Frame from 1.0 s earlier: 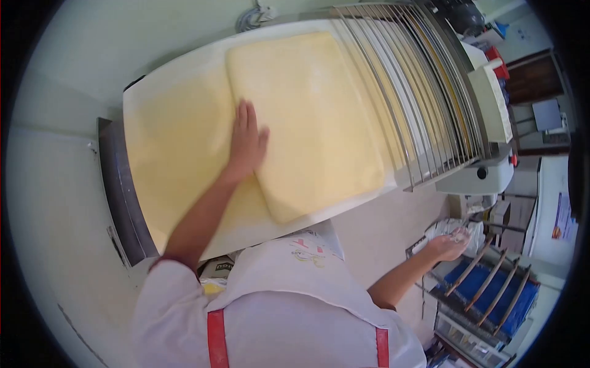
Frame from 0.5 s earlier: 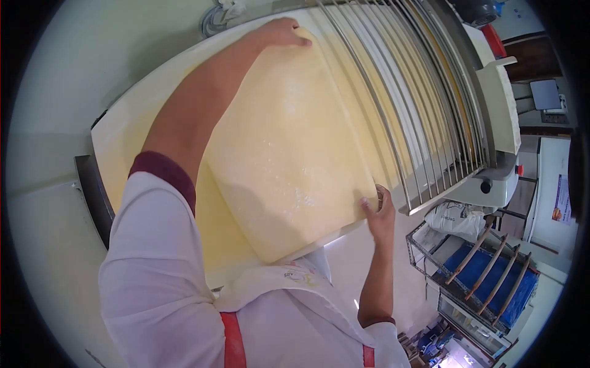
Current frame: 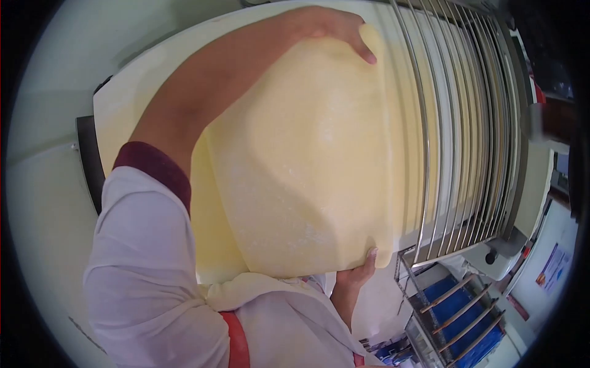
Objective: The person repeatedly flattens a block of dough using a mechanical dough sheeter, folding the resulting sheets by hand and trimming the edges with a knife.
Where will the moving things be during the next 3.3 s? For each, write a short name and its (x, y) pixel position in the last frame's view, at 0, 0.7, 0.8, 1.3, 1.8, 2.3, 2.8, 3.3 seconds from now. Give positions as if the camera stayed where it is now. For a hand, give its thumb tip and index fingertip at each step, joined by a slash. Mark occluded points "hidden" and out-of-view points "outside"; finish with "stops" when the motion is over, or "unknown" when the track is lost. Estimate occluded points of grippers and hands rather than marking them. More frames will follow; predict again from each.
folded yellow dough slab: (304, 156) (223, 207) (253, 192) (264, 190) (308, 185) (312, 180) stops
left hand: (371, 66)/(372, 56) (137, 254)/(109, 240) (186, 256)/(163, 242) (207, 257)/(176, 240) (388, 214)/(378, 193) (410, 281)/(407, 275) (480, 275)/(478, 272) (488, 265)/(487, 259)
right hand: (373, 251)/(375, 232) (436, 235)/(441, 222) (396, 227)/(399, 221) (375, 228)/(387, 212) (480, 315)/(500, 301) (528, 209)/(522, 201) (529, 214)/(521, 211) (529, 227)/(523, 222)

